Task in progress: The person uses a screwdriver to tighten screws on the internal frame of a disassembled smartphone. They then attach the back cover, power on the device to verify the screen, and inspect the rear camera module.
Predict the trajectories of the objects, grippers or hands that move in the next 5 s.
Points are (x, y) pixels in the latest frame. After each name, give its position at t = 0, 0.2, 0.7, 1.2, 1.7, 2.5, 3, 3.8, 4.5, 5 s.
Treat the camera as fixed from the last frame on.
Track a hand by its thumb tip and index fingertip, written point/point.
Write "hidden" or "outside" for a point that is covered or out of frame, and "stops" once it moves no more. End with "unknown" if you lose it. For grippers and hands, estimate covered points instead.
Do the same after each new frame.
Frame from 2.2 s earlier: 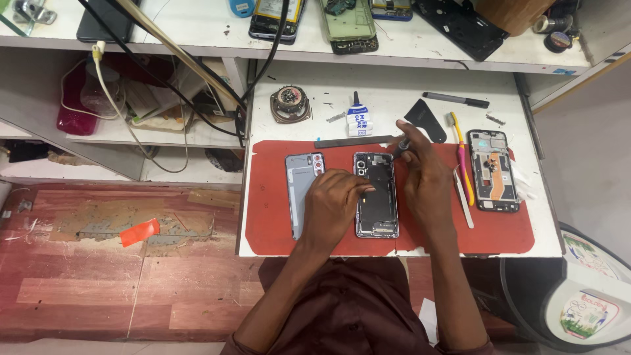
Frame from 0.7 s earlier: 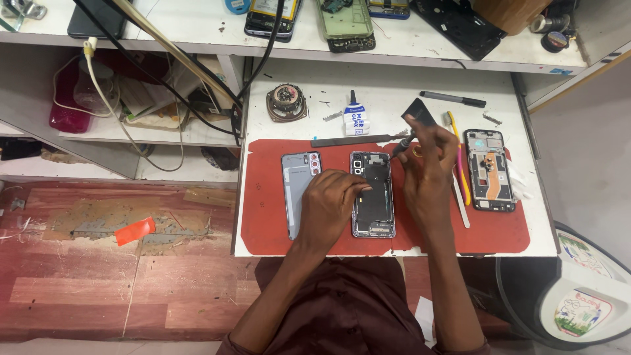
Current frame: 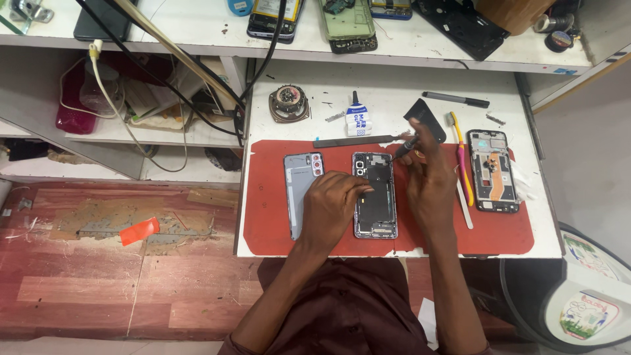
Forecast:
silver precision screwdriver: (406, 147) (408, 145) (420, 149) (400, 164) (400, 165) (422, 156) (427, 135) (418, 140) (406, 143) (403, 139)
left hand: (371, 188)/(363, 184) (370, 188)/(364, 185) (357, 180)/(362, 176) (355, 179)/(359, 172) (354, 179)/(358, 173) (353, 178)/(356, 174) (358, 178)/(361, 172) stops
right hand: (404, 152)/(415, 120) (399, 155)/(416, 123) (403, 154)/(449, 119) (390, 173)/(429, 136) (393, 173)/(428, 139) (413, 163)/(457, 130) (417, 140)/(451, 104) (411, 147)/(440, 109) (410, 149)/(413, 116) (402, 148)/(409, 114)

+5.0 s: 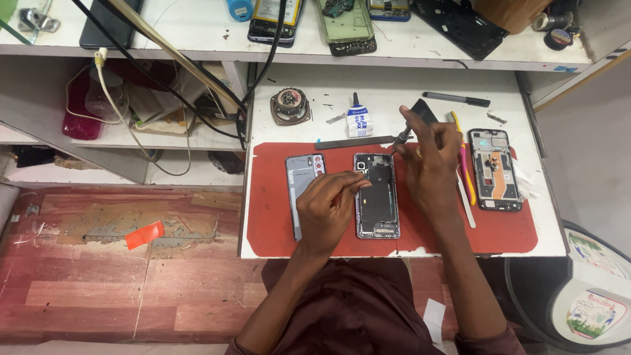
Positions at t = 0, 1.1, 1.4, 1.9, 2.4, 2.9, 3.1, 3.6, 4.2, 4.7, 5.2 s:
silver precision screwdriver: (401, 139) (400, 143) (404, 139) (408, 140) (404, 157) (400, 165) (413, 160) (416, 138) stops
right hand: (401, 149)/(407, 115) (404, 149)/(400, 117) (403, 146)/(413, 108) (403, 149)/(416, 113) (404, 161)/(431, 126) (401, 171)/(425, 136) (412, 165)/(443, 130) (412, 139)/(432, 116) (408, 141)/(430, 115) (408, 140)/(431, 113) (402, 140)/(428, 110)

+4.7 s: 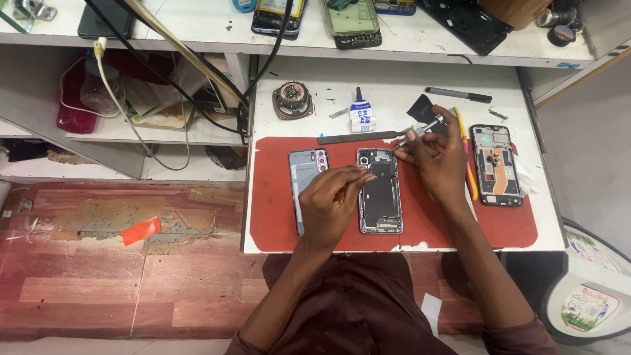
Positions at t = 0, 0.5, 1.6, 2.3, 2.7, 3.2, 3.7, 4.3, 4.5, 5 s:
silver precision screwdriver: (418, 133) (416, 131) (413, 131) (398, 137) stops
right hand: (411, 134)/(433, 107) (405, 134)/(432, 104) (407, 138)/(431, 101) (404, 143)/(401, 113) (404, 142)/(407, 110) (397, 142)/(400, 112) (412, 137)/(404, 109) (394, 141)/(393, 112) (400, 142)/(395, 112) (399, 146)/(399, 116)

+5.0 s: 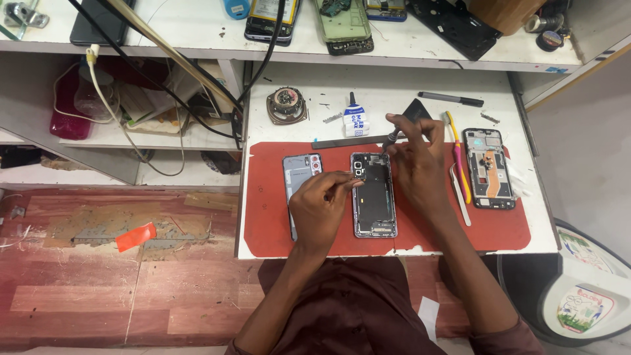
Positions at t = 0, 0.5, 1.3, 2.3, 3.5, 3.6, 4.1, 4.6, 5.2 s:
silver precision screwdriver: (390, 140) (390, 143) (388, 159) (384, 133) (384, 134) (384, 133) (371, 136) (366, 136) (364, 136)
right hand: (393, 149)/(394, 119) (386, 150)/(390, 115) (383, 164)/(412, 124) (377, 139)/(397, 108) (378, 141)/(403, 105) (379, 141)/(402, 103) (380, 145)/(374, 113) (369, 146)/(367, 115) (367, 145)/(364, 114)

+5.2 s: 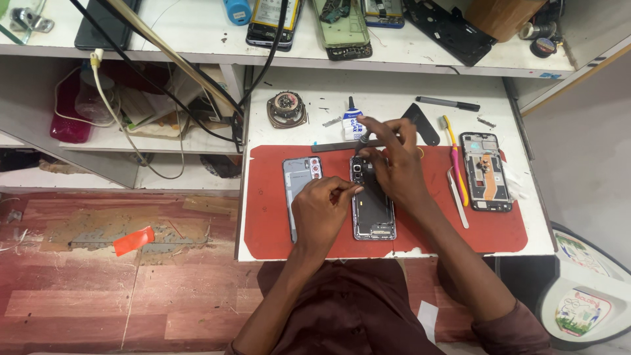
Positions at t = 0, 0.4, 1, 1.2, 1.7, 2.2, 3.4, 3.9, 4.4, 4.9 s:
silver precision screwdriver: (363, 141) (359, 142) (360, 141) (365, 141) (361, 142) (380, 146) (389, 154) (398, 149) stops
right hand: (365, 150)/(362, 119) (371, 152)/(356, 123) (367, 152)/(355, 125) (365, 149)/(365, 121) (363, 153)/(358, 120) (379, 152)/(397, 113) (392, 159)/(413, 124) (397, 152)/(415, 121) stops

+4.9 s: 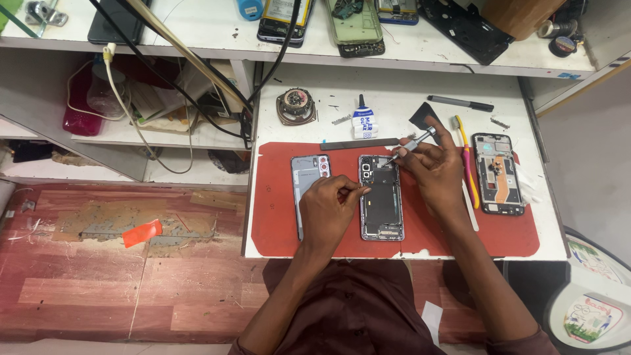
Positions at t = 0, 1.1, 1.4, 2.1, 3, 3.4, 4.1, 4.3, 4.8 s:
silver precision screwdriver: (408, 148) (397, 151) (393, 154) (394, 153) (415, 145) (409, 149) (397, 152) (395, 153) (392, 154)
left hand: (369, 189)/(357, 190) (365, 183)/(363, 179) (368, 185)/(366, 180) (370, 185)/(365, 181) (363, 181)/(362, 179) (369, 186)/(363, 184) (371, 186)/(365, 185) (374, 190)/(363, 189) (376, 192)/(362, 190)
right hand: (404, 152)/(426, 118) (394, 158)/(412, 118) (389, 163)/(405, 121) (388, 164)/(407, 121) (406, 155)/(447, 114) (405, 156)/(431, 116) (403, 160)/(410, 126) (398, 157)/(403, 127) (394, 160)/(395, 129)

